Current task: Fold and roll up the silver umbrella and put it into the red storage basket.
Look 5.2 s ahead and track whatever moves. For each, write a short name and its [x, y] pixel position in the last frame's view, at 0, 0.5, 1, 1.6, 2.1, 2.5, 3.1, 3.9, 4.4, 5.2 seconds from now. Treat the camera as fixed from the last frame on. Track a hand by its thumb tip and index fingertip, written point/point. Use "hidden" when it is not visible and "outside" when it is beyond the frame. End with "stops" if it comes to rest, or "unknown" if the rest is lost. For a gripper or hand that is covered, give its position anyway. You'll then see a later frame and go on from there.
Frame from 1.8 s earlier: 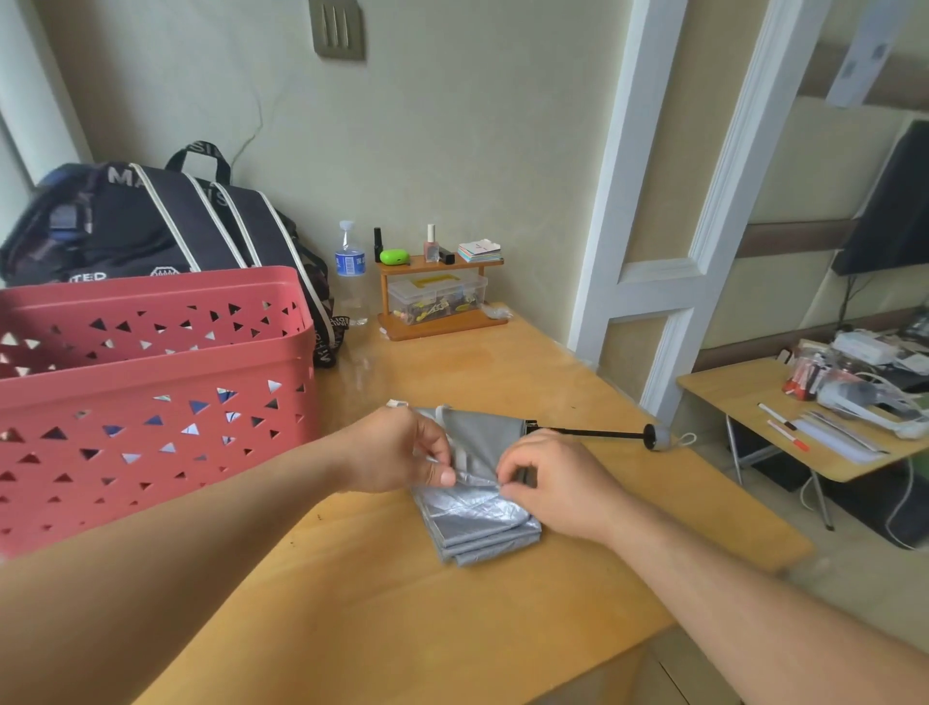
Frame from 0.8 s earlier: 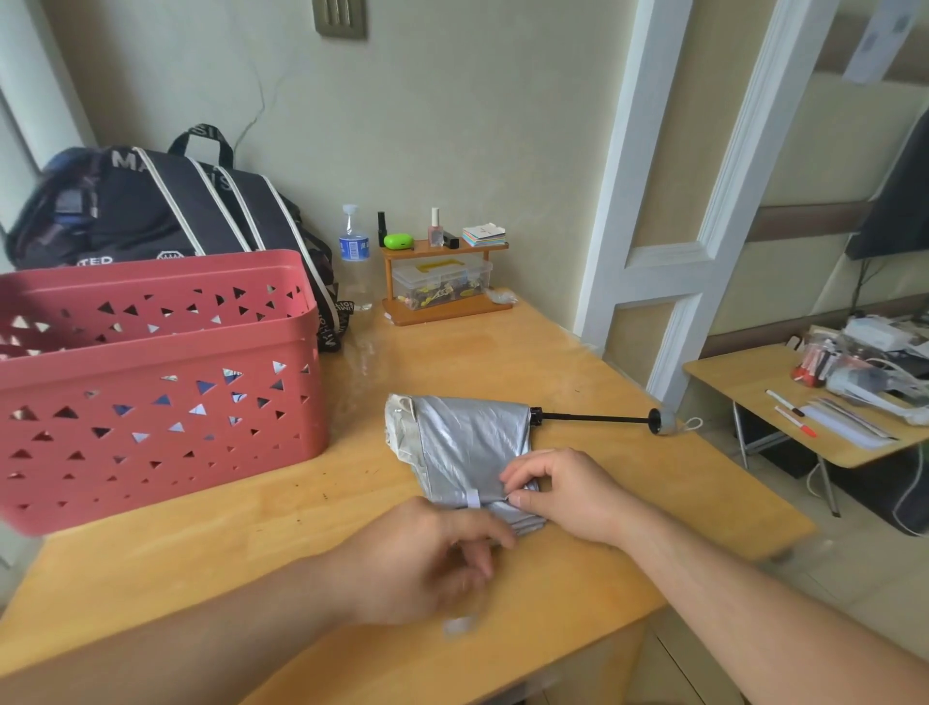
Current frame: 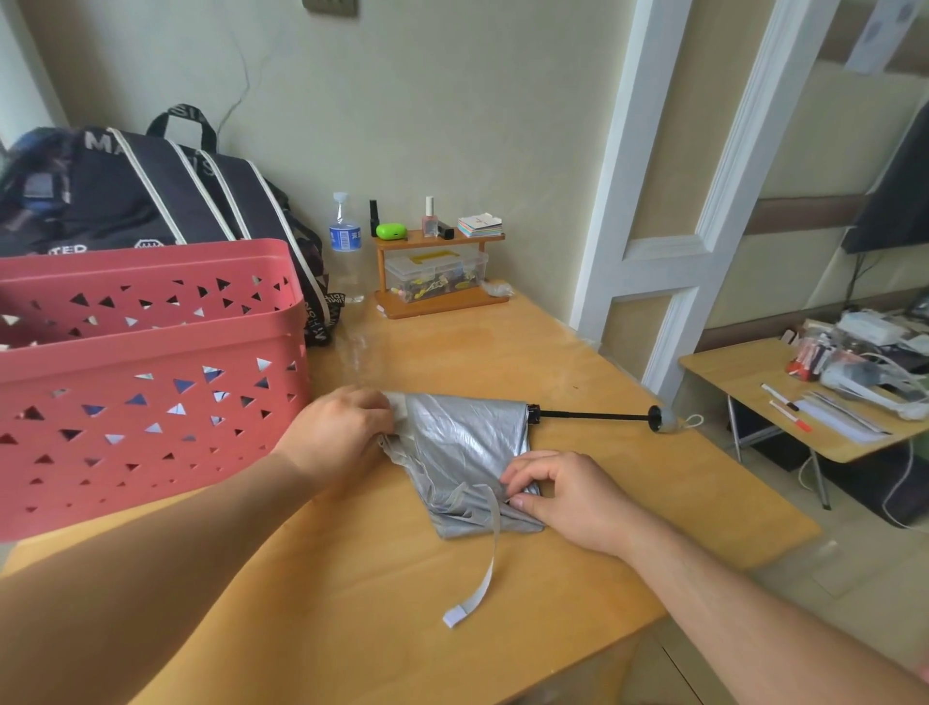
silver folding umbrella: [467, 451] [483, 456] [475, 451] [468, 451] [468, 457] [472, 461] [463, 434] [445, 529] [432, 532] [465, 497]
left hand: [374, 438]/[382, 441] [474, 417]/[482, 413] [491, 469]/[505, 447] [474, 393]/[483, 368] [454, 442]/[441, 418] [459, 452]/[434, 425] [440, 449]/[402, 395] [386, 534]/[374, 472] [350, 567]/[343, 531] [444, 532]/[453, 440]
right hand: [513, 502]/[506, 499] [519, 506]/[511, 511] [484, 393]/[476, 388] [464, 422]/[471, 404] [464, 437]/[488, 411] [469, 446]/[497, 421] [465, 448]/[520, 392] [473, 571]/[531, 511] [435, 537]/[492, 485] [459, 520]/[528, 498]

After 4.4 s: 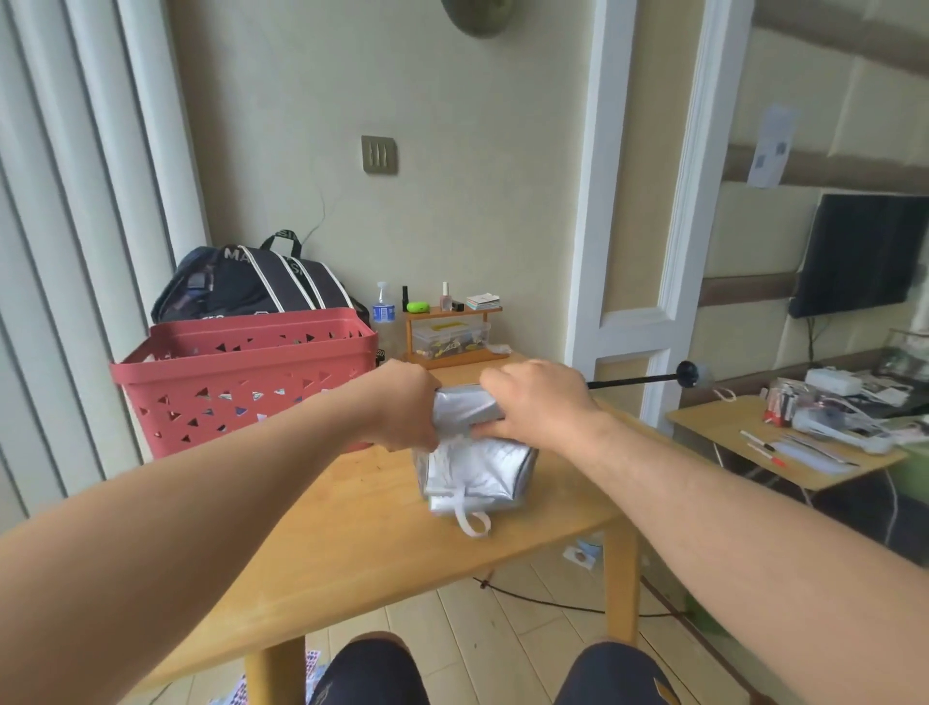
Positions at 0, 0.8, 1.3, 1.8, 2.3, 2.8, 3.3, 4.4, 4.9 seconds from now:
silver folding umbrella: [467, 422] [483, 404] [469, 420] [467, 414] [471, 427] [481, 406] [470, 410] [471, 417] [463, 403]
left hand: [426, 438]/[421, 422] [473, 421]/[476, 379] [437, 427]/[423, 411] [438, 435]/[419, 423] [415, 449]/[396, 443] [448, 456]/[436, 444] [424, 456]/[420, 425] [446, 436]/[417, 416] [432, 422]/[425, 412]
right hand: [469, 427]/[497, 396] [481, 411]/[516, 403] [517, 439]/[532, 433] [474, 422]/[497, 386] [513, 409]/[486, 345] [505, 434]/[536, 399] [514, 404]/[525, 400] [486, 437]/[518, 407] [457, 422]/[484, 385]

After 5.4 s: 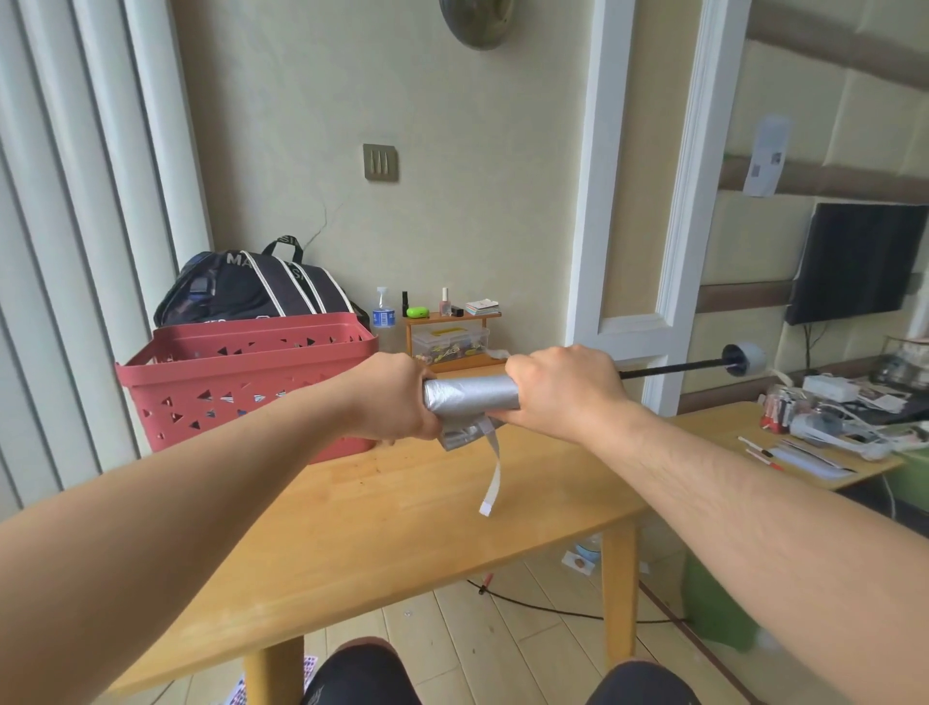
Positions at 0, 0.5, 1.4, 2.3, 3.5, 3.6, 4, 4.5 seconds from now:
silver folding umbrella: [472, 395] [465, 409] [468, 401] [467, 416] [466, 425] [467, 429] [464, 429] [466, 375]
left hand: [432, 428]/[429, 414] [448, 426]/[431, 405] [450, 436]/[418, 420] [420, 425]/[413, 414] [437, 430]/[424, 413] [433, 431]/[427, 418] [447, 456]/[427, 443] [444, 409]/[486, 420]
right hand: [481, 410]/[523, 384] [472, 426]/[514, 412] [502, 394]/[514, 385] [505, 447]/[522, 429] [490, 442]/[501, 433] [489, 447]/[500, 439] [481, 423]/[492, 414] [492, 378]/[492, 363]

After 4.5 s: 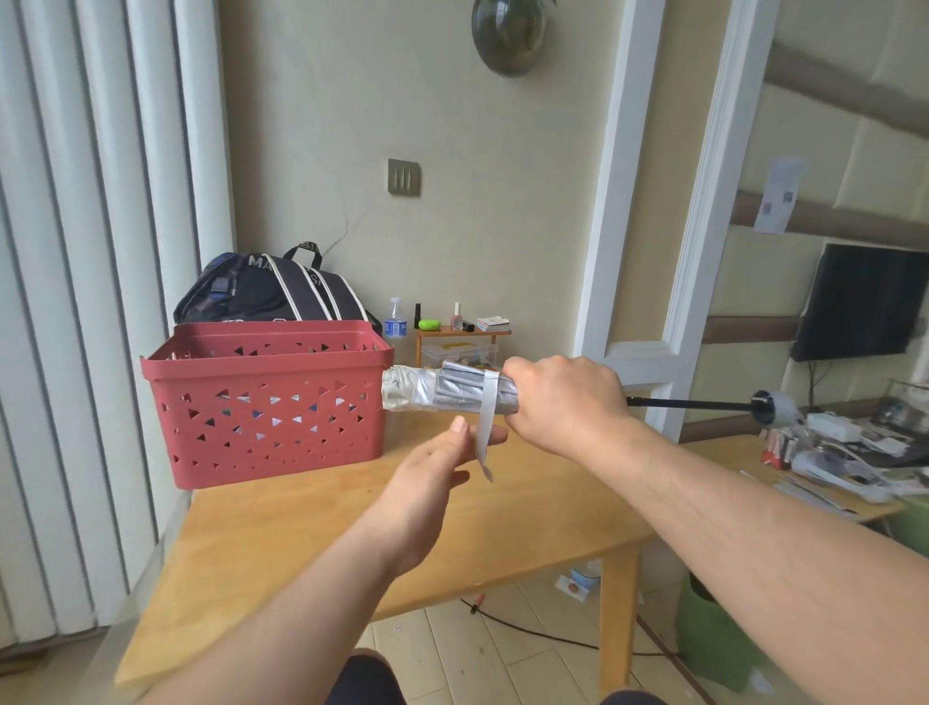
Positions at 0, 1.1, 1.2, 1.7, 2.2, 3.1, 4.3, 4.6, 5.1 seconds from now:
silver folding umbrella: [486, 391] [444, 408] [445, 405] [477, 412] [482, 402] [476, 413] [370, 362] [377, 354] [436, 362]
left hand: [464, 423]/[504, 437] [448, 413]/[446, 410] [451, 406]/[444, 409] [450, 421]/[455, 420] [457, 402]/[461, 402] [459, 406]/[447, 399] [367, 332]/[343, 333] [375, 323]/[351, 322] [443, 330]/[424, 325]
right hand: [511, 395]/[512, 381] [454, 438]/[463, 405] [454, 439]/[456, 391] [483, 415]/[467, 422] [487, 408]/[474, 429] [477, 419]/[470, 438] [533, 475]/[525, 471] [509, 461]/[511, 436] [460, 436]/[489, 379]

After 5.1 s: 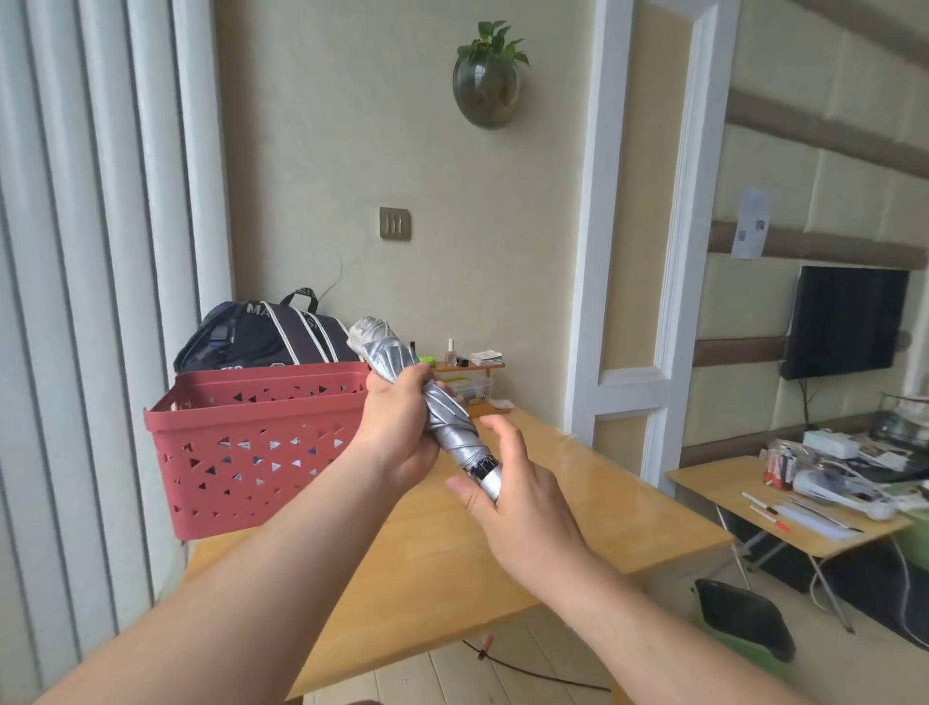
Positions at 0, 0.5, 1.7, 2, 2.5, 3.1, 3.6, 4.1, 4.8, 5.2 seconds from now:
silver folding umbrella: [430, 403] [441, 382] [504, 407] [507, 424] [512, 419] [508, 428] [505, 430] stops
left hand: [435, 372]/[417, 368] [449, 342]/[427, 326] [468, 357]/[465, 346] [498, 416]/[495, 441] [494, 425]/[496, 442] [501, 426]/[495, 450] [495, 446]/[497, 440] [498, 427]/[494, 449] [482, 426]/[485, 449] [485, 422]/[487, 444]
right hand: [455, 474]/[480, 417] [500, 436]/[466, 449] [520, 412]/[475, 438] [524, 435]/[488, 464] [526, 437]/[500, 458] [517, 449]/[495, 459] [519, 426]/[488, 474] [523, 435]/[489, 452] [516, 433]/[482, 457] [518, 434]/[487, 460]

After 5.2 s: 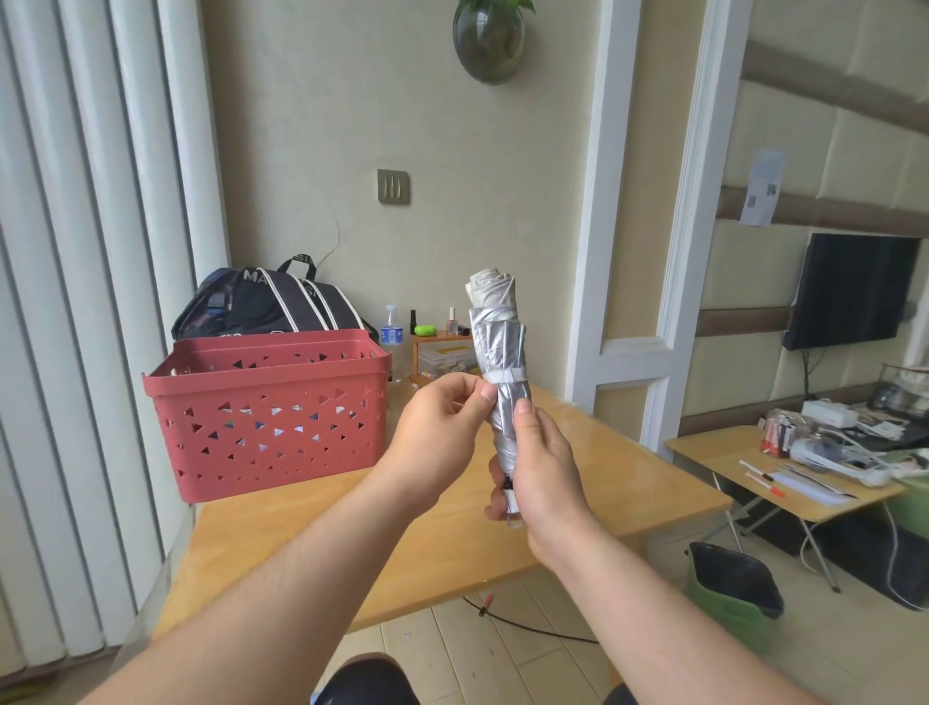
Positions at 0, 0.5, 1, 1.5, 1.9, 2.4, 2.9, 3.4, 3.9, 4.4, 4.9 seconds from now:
silver folding umbrella: [505, 390] [500, 389] [497, 390] [491, 394] [502, 387] [506, 396] [462, 410] [400, 284] [332, 230] [285, 359] [278, 409]
left hand: [489, 384]/[491, 406] [461, 379]/[471, 398] [485, 388]/[492, 409] [468, 392]/[476, 413] [490, 390]/[496, 424] [475, 393]/[475, 410] [488, 378]/[464, 352] [405, 235]/[392, 223] [309, 195]/[305, 199] [226, 361]/[241, 357] [212, 418]/[221, 415]
right hand: [523, 396]/[491, 422] [513, 399]/[488, 425] [514, 400]/[483, 424] [505, 404]/[481, 429] [504, 402]/[486, 427] [535, 400]/[496, 419] [476, 430]/[476, 455] [417, 277]/[393, 323] [332, 228]/[337, 258] [334, 359]/[323, 355] [335, 403]/[319, 404]

